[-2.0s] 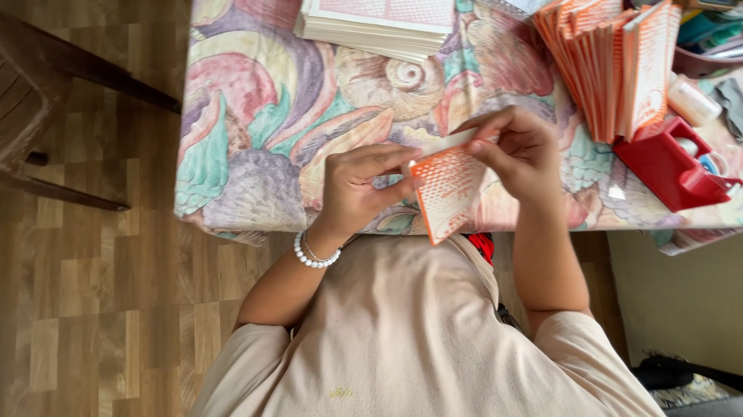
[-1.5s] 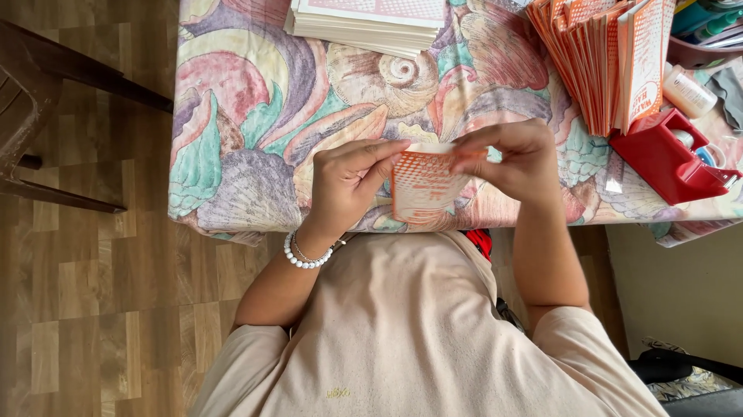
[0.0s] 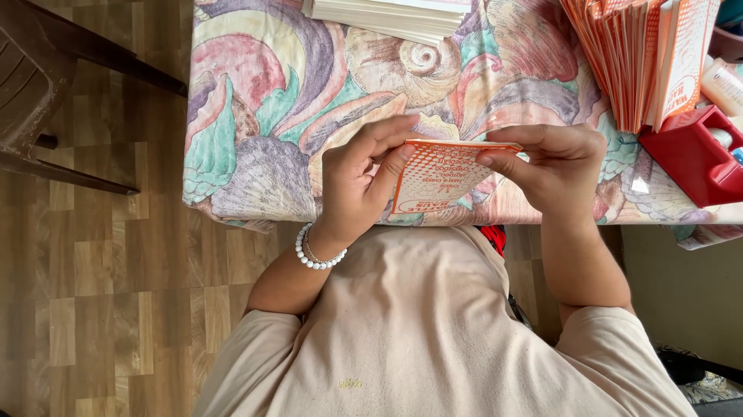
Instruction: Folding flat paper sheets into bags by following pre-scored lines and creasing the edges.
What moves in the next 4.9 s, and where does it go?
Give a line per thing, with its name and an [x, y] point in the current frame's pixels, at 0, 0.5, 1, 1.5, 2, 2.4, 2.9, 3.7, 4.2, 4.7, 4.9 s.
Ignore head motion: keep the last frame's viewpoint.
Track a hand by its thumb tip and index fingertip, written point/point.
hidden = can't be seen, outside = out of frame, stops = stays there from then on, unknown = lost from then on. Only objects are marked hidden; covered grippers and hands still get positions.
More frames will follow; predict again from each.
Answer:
orange and white folded Waffle Haus paper bag: [445, 174] [452, 180] [437, 116] [449, 144] stops
left hand: [407, 148]/[410, 120] [400, 142]/[414, 136] [387, 115]/[397, 104] [372, 155]/[374, 150] [403, 175]/[406, 146] [403, 177]/[406, 147] [402, 180]/[401, 149] [401, 176]/[400, 149] [399, 174]/[407, 138] [397, 176]/[407, 137] [404, 181]/[409, 136]
right hand: [478, 156]/[494, 137] [493, 138]/[500, 99] [408, 144]/[420, 123] [412, 176]/[413, 177] [428, 176]/[420, 181] [425, 177]/[419, 179] [422, 144]/[417, 120] [473, 139]/[491, 106] [457, 176]/[443, 171] [462, 175]/[444, 173] [428, 169]/[428, 124]

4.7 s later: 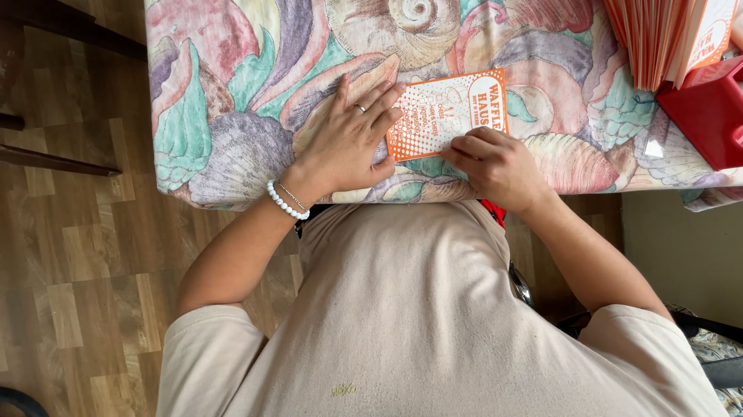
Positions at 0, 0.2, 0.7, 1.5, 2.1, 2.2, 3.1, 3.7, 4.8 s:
orange and white folded Waffle Haus paper bag: [446, 115] [447, 114] [448, 118] outside hidden hidden hidden hidden hidden
left hand: [392, 157]/[400, 113] [398, 162]/[403, 111] [395, 159]/[400, 117] [388, 140]/[364, 71] [362, 104]/[336, 55] [357, 104]/[334, 53] outside outside outside
right hand: [462, 154]/[442, 151] [424, 149]/[424, 98] [495, 83]/[499, 76] outside outside outside outside outside outside

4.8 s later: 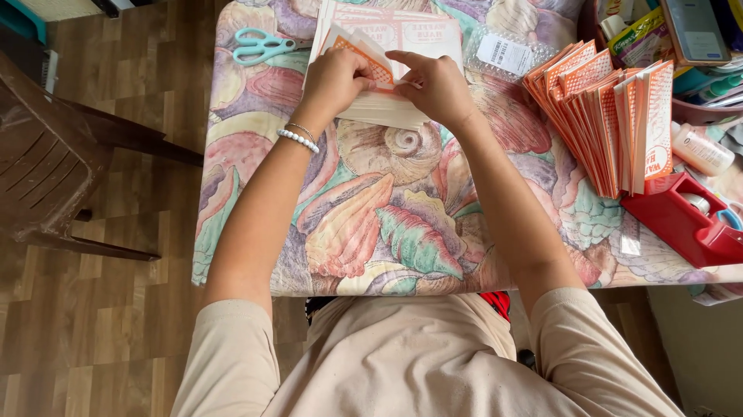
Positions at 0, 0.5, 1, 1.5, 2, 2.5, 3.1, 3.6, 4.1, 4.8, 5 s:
flat white paper sheet with faint Waffle Haus print: [389, 56] [390, 77] [420, 190] [413, 194] [414, 198] [418, 199] [419, 198] [437, 215] [411, 202] [419, 197] [416, 194]
left hand: [374, 83]/[370, 87] [404, 120]/[388, 72] [394, 182]/[389, 186] [352, 188]/[355, 182] [352, 205]/[355, 193] [351, 203]/[359, 197] [354, 201]/[362, 196] [388, 189]/[395, 186] [351, 216]/[306, 163] [344, 200]/[353, 194] [343, 198]/[349, 191]
right hand: [401, 83]/[389, 53] [384, 126]/[390, 141] [431, 196]/[457, 166] [441, 191]/[462, 165] [459, 191]/[488, 164] [457, 189]/[484, 162] [458, 195]/[490, 162] [430, 233]/[490, 134] [463, 182]/[478, 177] [466, 191]/[484, 191] [467, 197]/[482, 198]

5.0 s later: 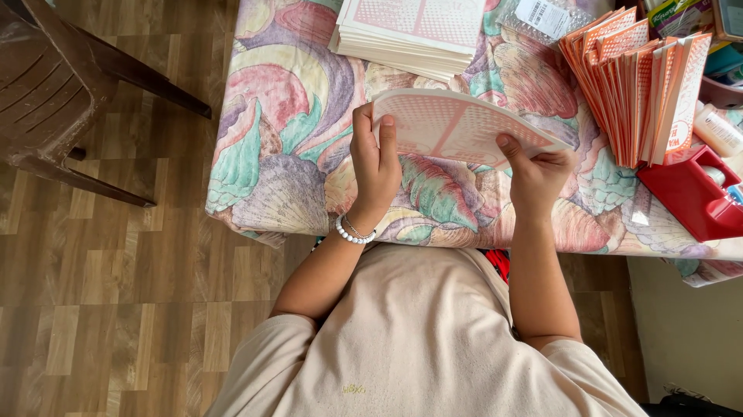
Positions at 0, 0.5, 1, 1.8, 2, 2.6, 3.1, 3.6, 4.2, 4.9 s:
left hand: [383, 119]/[388, 114] [387, 116]/[395, 117] [384, 127]/[395, 127] [386, 128]/[387, 146] [389, 131]/[393, 143] [368, 115]/[372, 91] [371, 111]/[385, 128] [374, 117]/[388, 128] [379, 113]/[381, 136] [401, 99]/[411, 73]
right hand: [498, 142]/[513, 144] [487, 134]/[510, 126] [496, 137]/[513, 140] [523, 135]/[582, 83] [533, 117]/[619, 47] [512, 108]/[534, 107] [527, 111]/[545, 118] [517, 122]/[534, 108] [473, 115]/[489, 94] [485, 82]/[475, 81]

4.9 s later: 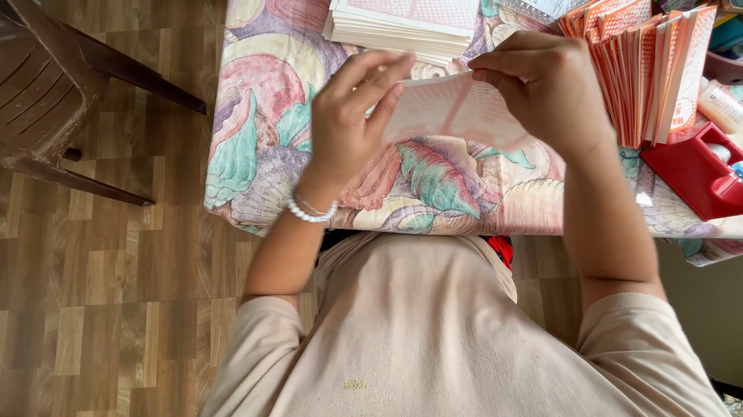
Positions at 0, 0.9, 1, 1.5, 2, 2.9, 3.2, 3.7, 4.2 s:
flat white paper sheet with faint Waffle Haus print: [455, 109] [454, 99] [451, 102] [459, 125] [446, 161] [449, 145] [459, 114] [452, 112] [452, 114]
left hand: [398, 83]/[407, 55] [373, 66]/[393, 59] [373, 71]/[392, 66] [384, 86]/[392, 68] [386, 113]/[387, 110] [393, 112]/[376, 137] [392, 98]/[386, 122] [382, 104]/[381, 123] [384, 107]/[384, 128]
right hand: [484, 63]/[474, 62] [540, 61]/[532, 59] [535, 65]/[526, 64] [552, 78]/[547, 70] [490, 100]/[488, 100] [519, 95]/[521, 77] [521, 110]/[549, 69] [511, 99]/[605, 47] [453, 75]/[463, 82]

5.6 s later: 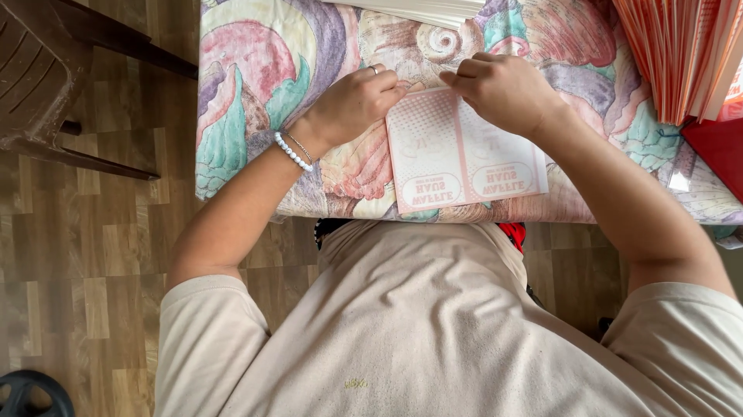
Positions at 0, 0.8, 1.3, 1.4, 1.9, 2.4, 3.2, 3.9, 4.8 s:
left hand: [396, 99]/[401, 92] [396, 96]/[385, 114] [406, 96]/[410, 94] [400, 94]/[421, 85] [375, 106]/[366, 110] [408, 120]/[434, 81] [425, 122]/[445, 88] [428, 122]/[449, 88] [451, 118]/[463, 85]
right hand: [466, 83]/[445, 77] [453, 98]/[430, 91] [446, 100]/[434, 92] [453, 105]/[423, 93] [454, 103]/[420, 93] [451, 92]/[467, 103] [488, 91]/[475, 83] [489, 89]/[481, 88] [516, 86]/[520, 93]

